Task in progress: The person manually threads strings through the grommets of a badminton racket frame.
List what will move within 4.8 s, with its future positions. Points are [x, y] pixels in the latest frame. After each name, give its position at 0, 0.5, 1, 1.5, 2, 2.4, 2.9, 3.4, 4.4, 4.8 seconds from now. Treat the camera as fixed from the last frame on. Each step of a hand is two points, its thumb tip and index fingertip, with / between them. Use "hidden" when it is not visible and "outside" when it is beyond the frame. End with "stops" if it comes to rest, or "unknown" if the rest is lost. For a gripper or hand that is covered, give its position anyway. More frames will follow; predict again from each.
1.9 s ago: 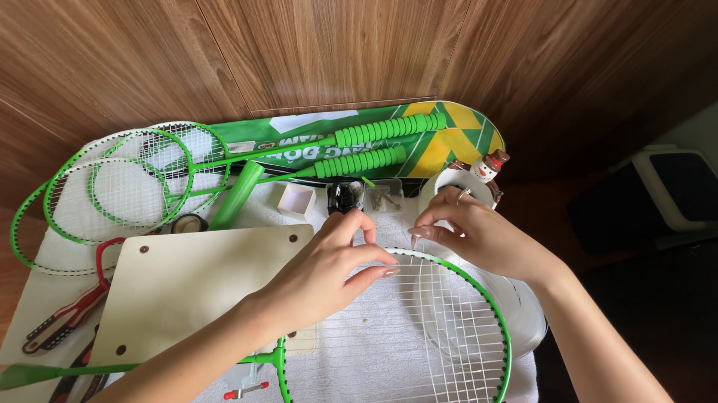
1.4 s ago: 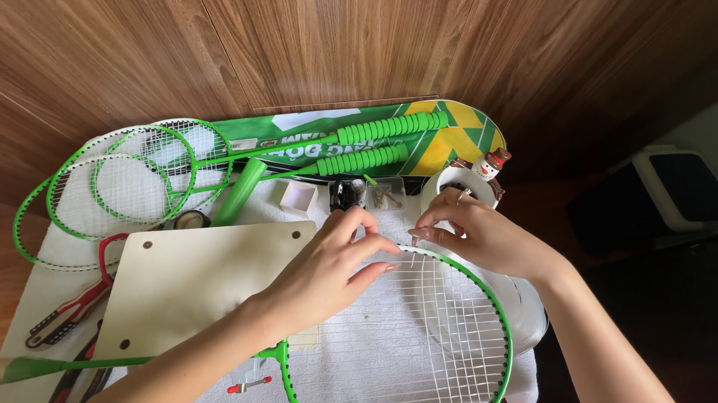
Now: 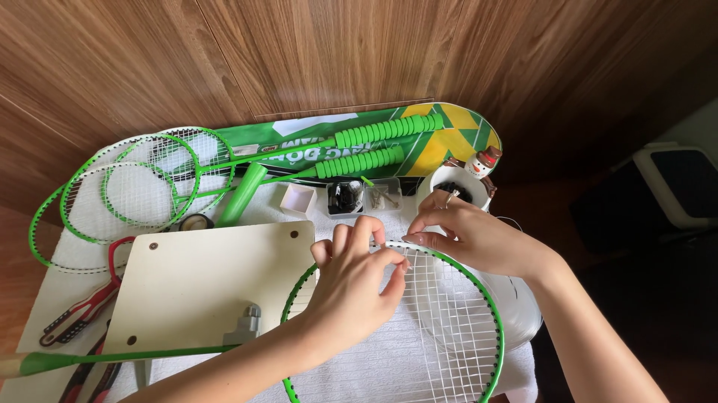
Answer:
white racket string: [406, 249] [407, 246] [414, 254] [408, 260] [398, 264] [394, 269] [394, 268] [394, 269] [398, 272] [402, 272]
left hand: [401, 275]/[398, 271] [384, 277]/[385, 260] [375, 296]/[380, 283] [377, 295]/[389, 269] [386, 291]/[377, 260] [385, 298]/[376, 274] [384, 301]/[380, 284] [385, 292]/[379, 284] [398, 301]/[385, 298] [404, 293]/[394, 289]
right hand: [416, 243]/[411, 238] [418, 242]/[408, 236] [418, 246]/[406, 229] [422, 268]/[408, 258] [427, 270]/[403, 262] [433, 279]/[406, 268] [436, 269]/[401, 254] [435, 271]/[401, 253] [436, 270]/[400, 257] [437, 274]/[399, 261]

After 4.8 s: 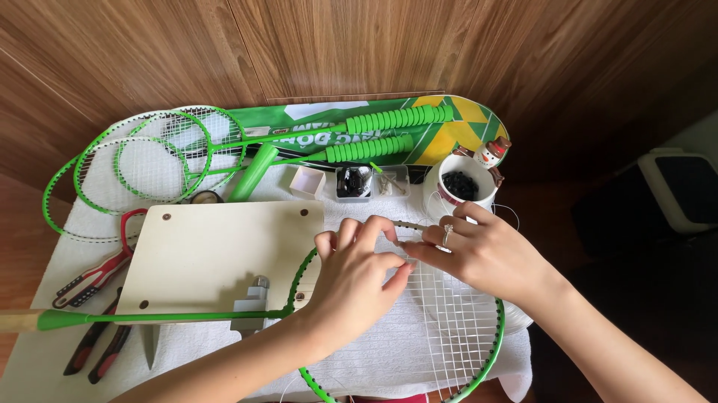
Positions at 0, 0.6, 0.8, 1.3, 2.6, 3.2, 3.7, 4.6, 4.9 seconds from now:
left hand: [408, 273]/[398, 269] [400, 276]/[398, 269] [402, 278]/[400, 270] [400, 280]/[400, 271] [394, 279]/[397, 267] stops
right hand: [441, 256]/[404, 241] [454, 257]/[419, 231] [499, 259]/[493, 231] [467, 233]/[451, 213] [452, 227]/[414, 211] [445, 220]/[418, 210] [440, 220]/[421, 211] [434, 219]/[410, 215] [435, 220]/[411, 215]

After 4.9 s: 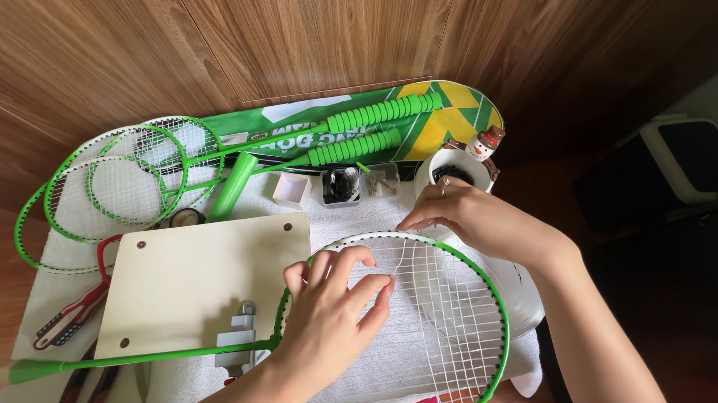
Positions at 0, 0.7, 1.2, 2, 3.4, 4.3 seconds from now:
left hand: [385, 295]/[384, 287] [386, 297]/[385, 287] [381, 284]/[381, 268] [364, 281]/[378, 269] [355, 286]/[373, 273] [360, 286]/[378, 275]
right hand: [428, 228]/[402, 224] [424, 221]/[414, 218] [429, 217]/[417, 214] [396, 258]/[395, 238] [422, 223]/[418, 220] [409, 243]/[390, 222]

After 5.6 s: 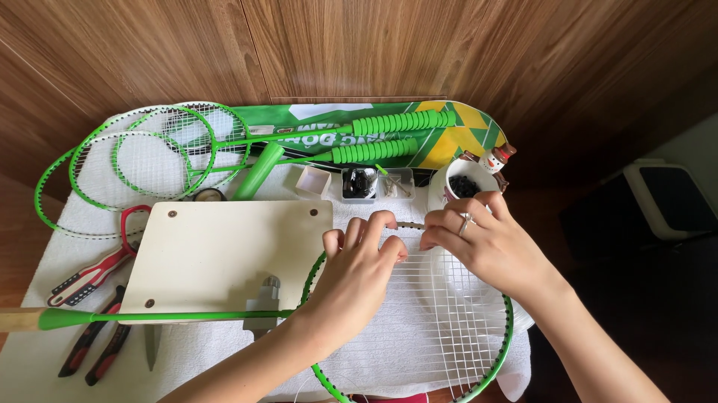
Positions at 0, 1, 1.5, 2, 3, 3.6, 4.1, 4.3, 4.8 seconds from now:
left hand: [375, 267]/[395, 257] [379, 265]/[395, 258] [370, 266]/[388, 256] [364, 267]/[387, 258] [380, 262]/[385, 255] [403, 271]/[391, 265] [409, 264]/[398, 262] [409, 264]/[401, 261] [411, 270]/[408, 261]
right hand: [444, 249]/[425, 233] [425, 243]/[423, 238] [426, 254]/[418, 244] [429, 258]/[414, 246] [431, 264]/[415, 248] [433, 264]/[417, 250] [434, 264]/[419, 248] [435, 262]/[419, 247] [440, 261]/[420, 249]

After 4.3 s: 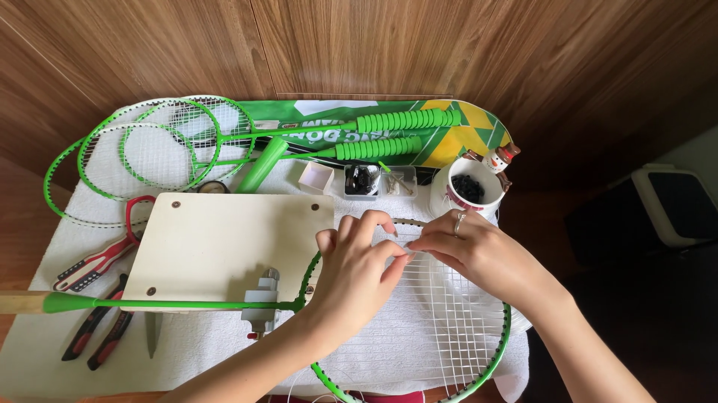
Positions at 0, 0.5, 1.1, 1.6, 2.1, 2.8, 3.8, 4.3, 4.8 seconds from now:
white racket string: [408, 250] [412, 251] [411, 262] [398, 263] [394, 261] [383, 262] [393, 265] [405, 270] [389, 269]
left hand: [405, 262]/[397, 260] [406, 269]/[404, 259] [405, 270]/[402, 263] [376, 276]/[375, 260] [369, 286]/[370, 273] [368, 289]/[368, 276] [387, 275]/[380, 272] [396, 281]/[388, 276] [370, 282]/[364, 276]
right hand: [431, 261]/[416, 246] [436, 261]/[417, 248] [424, 268]/[420, 258] [418, 270]/[413, 260] [415, 269]/[407, 255] [404, 272]/[393, 259] [409, 266]/[402, 257] [416, 281]/[404, 265] [405, 276]/[399, 267]

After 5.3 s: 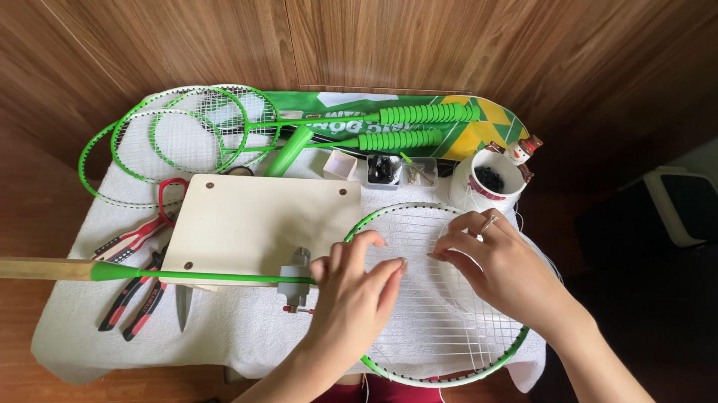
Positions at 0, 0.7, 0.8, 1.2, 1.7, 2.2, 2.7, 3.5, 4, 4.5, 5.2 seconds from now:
white racket string: [425, 255] [423, 257] [423, 257] [425, 253] [424, 271] [426, 267] [421, 274] [417, 280] [427, 280] [444, 290] [440, 290]
left hand: [399, 278]/[400, 265] [419, 273]/[411, 264] [418, 271]/[409, 267] [413, 271]/[406, 266] [413, 273]/[414, 265] [398, 282]/[395, 271] [395, 294]/[394, 279] [409, 290]/[396, 286] [414, 300]/[409, 292] [441, 319]/[434, 306] [433, 317]/[427, 304]
right hand: [448, 265]/[438, 251] [435, 260]/[427, 250] [433, 261]/[426, 251] [445, 256]/[441, 237] [435, 282]/[429, 267] [443, 274]/[437, 264] [446, 276]/[435, 265] [434, 275]/[423, 268] [465, 273]/[458, 251] [551, 329]/[546, 319] [516, 319]/[524, 305]

